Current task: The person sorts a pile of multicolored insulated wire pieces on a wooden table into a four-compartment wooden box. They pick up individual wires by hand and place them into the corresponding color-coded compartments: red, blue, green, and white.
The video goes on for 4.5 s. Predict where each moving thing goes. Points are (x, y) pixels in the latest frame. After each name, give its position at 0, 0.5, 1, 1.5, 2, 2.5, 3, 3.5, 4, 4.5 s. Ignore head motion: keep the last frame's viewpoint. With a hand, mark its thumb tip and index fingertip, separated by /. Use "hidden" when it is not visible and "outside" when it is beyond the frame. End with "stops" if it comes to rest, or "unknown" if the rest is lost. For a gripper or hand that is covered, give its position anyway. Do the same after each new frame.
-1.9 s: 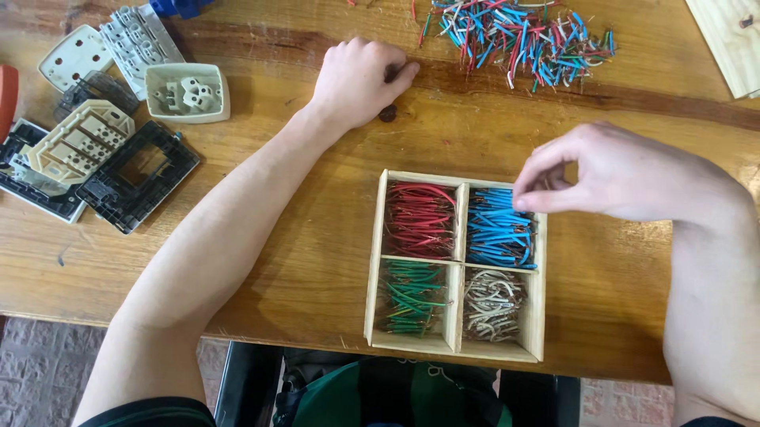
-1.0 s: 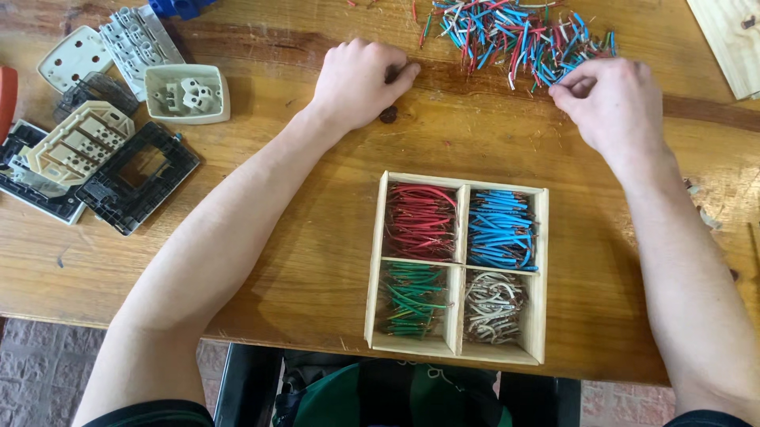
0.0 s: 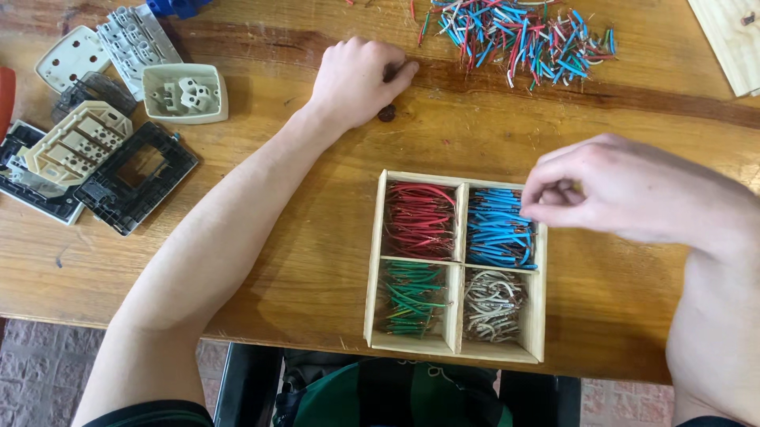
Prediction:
blue wire piece: hidden hidden hidden hidden hidden hidden (544, 68) (542, 72) (544, 87) (532, 121)
short green wire piece: (533, 85) (533, 85) (533, 85) (533, 85) (533, 85) (533, 85) (533, 85) (533, 85) (541, 105) (554, 96)
right hand: (527, 224)/(538, 227) (573, 94)/(576, 93) (548, 85)/(564, 88) (572, 85)/(577, 87) (589, 98)/(593, 99) (556, 190)/(544, 185) (547, 89)/(553, 85) (550, 85)/(553, 91) (564, 101)/(569, 107) (579, 86)/(583, 90)

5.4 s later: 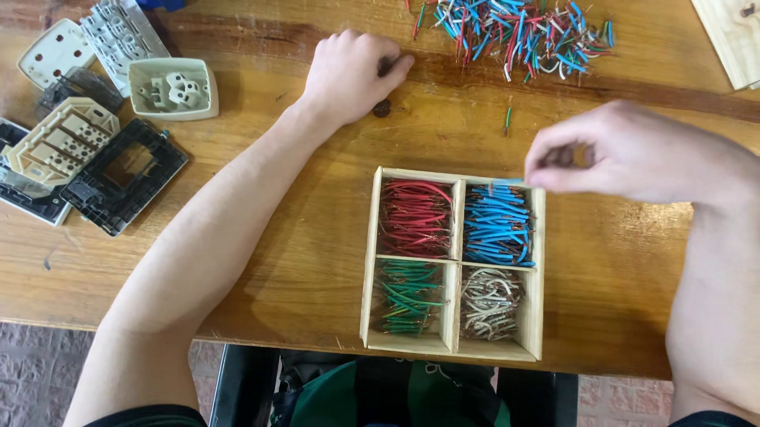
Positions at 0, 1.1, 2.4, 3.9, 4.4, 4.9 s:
short green wire piece: (508, 119) (468, 183) hidden hidden hidden hidden
red wire piece: hidden hidden hidden (530, 67) (541, 73) (437, 187)
right hand: (532, 184)/(529, 185) (477, 175)/(476, 169) (514, 76)/(521, 83) (528, 89)/(533, 80) (555, 77)/(559, 80) (457, 194)/(460, 194)

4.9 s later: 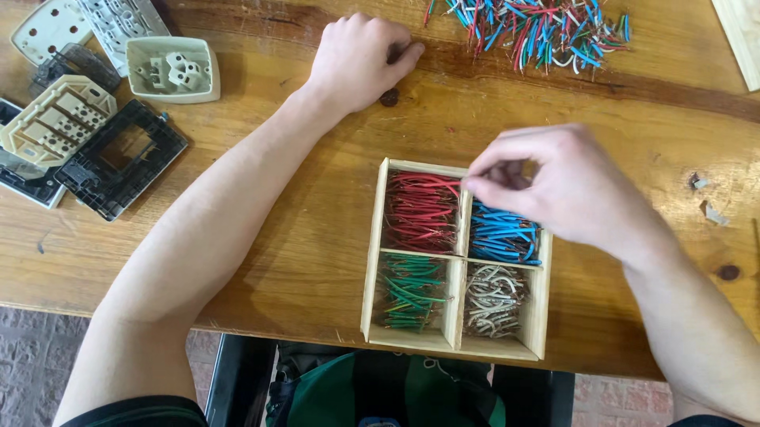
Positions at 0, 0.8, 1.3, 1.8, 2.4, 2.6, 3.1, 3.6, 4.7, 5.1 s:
blue wire piece: hidden hidden (555, 52) (553, 61) (534, 89) (494, 147) (521, 217) hidden hidden hidden
green wire piece: hidden hidden hidden hidden (559, 105) (559, 105) (559, 105) (558, 108) (477, 187) (413, 291)
right hand: (466, 189)/(469, 189) (543, 75)/(553, 74) (569, 72)/(569, 70) (582, 67)/(582, 64) (561, 65)/(565, 69) (524, 119)/(525, 111) (548, 227)/(554, 231) (556, 107)/(576, 111) (497, 199)/(496, 194) (437, 293)/(441, 287)

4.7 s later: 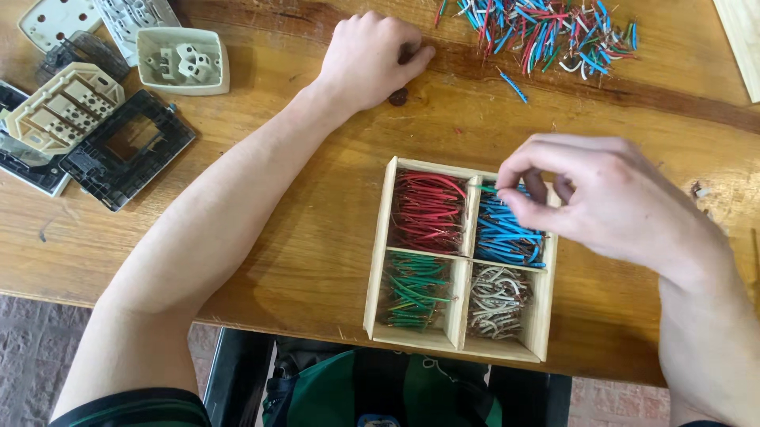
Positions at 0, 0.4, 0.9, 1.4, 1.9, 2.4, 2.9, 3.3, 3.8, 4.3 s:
green wire piece: (488, 190) (422, 291) hidden hidden hidden hidden hidden hidden hidden hidden
blue wire piece: (513, 87) (513, 87) (513, 87) (512, 92) (516, 190) hidden hidden hidden hidden hidden
white wire piece: hidden hidden hidden hidden hidden hidden (534, 58) (533, 57) (541, 95) (515, 272)
right hand: (506, 202)/(506, 197) (444, 293)/(448, 288) (550, 92)/(556, 84) (528, 101)/(532, 99) (536, 198)/(540, 196) (553, 84)/(549, 63) (534, 75)/(539, 76) (532, 74)/(537, 74) (569, 118)/(572, 114) (541, 285)/(549, 289)

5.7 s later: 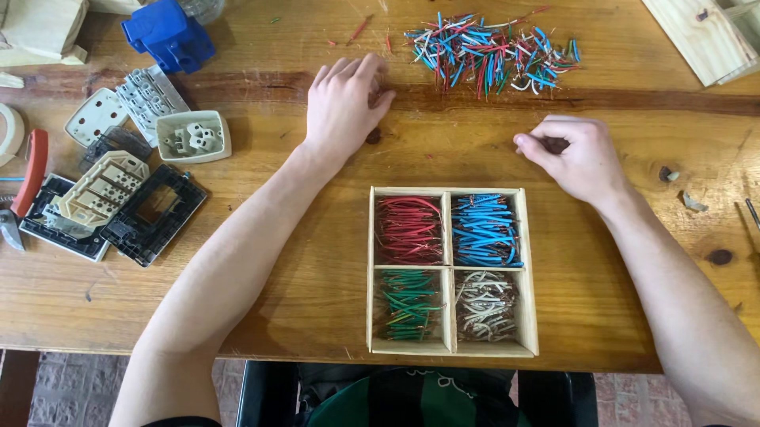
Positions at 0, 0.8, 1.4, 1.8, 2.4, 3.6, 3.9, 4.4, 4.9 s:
thin red wire piece: hidden hidden hidden (380, 95) hidden (374, 94) (389, 117) (410, 206) hidden
left hand: (389, 97)/(375, 80) (360, 82)/(372, 83) (383, 93)/(387, 77) (421, 261)/(421, 260) (394, 150)/(400, 133) (351, 105)/(360, 102) (367, 113)/(382, 106) (397, 209)/(401, 202) (362, 86)/(358, 39)

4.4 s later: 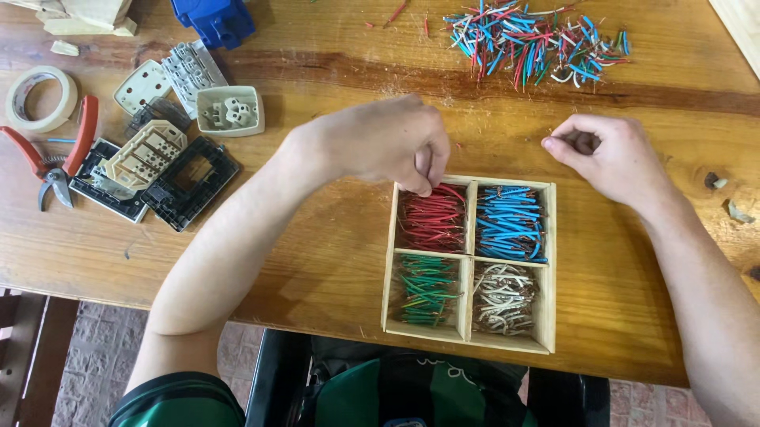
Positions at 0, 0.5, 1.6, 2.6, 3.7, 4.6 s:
long red wire piece: (395, 14) (395, 14) hidden (444, 192) hidden hidden
short red wire piece: (426, 27) (426, 27) (426, 27) (426, 27) hidden (441, 181)
left hand: (422, 194)/(427, 188) (396, 69)/(396, 21) (383, 65)/(405, 48) (413, 200)/(427, 195) (445, 72)/(438, 35) (420, 182)/(439, 187)

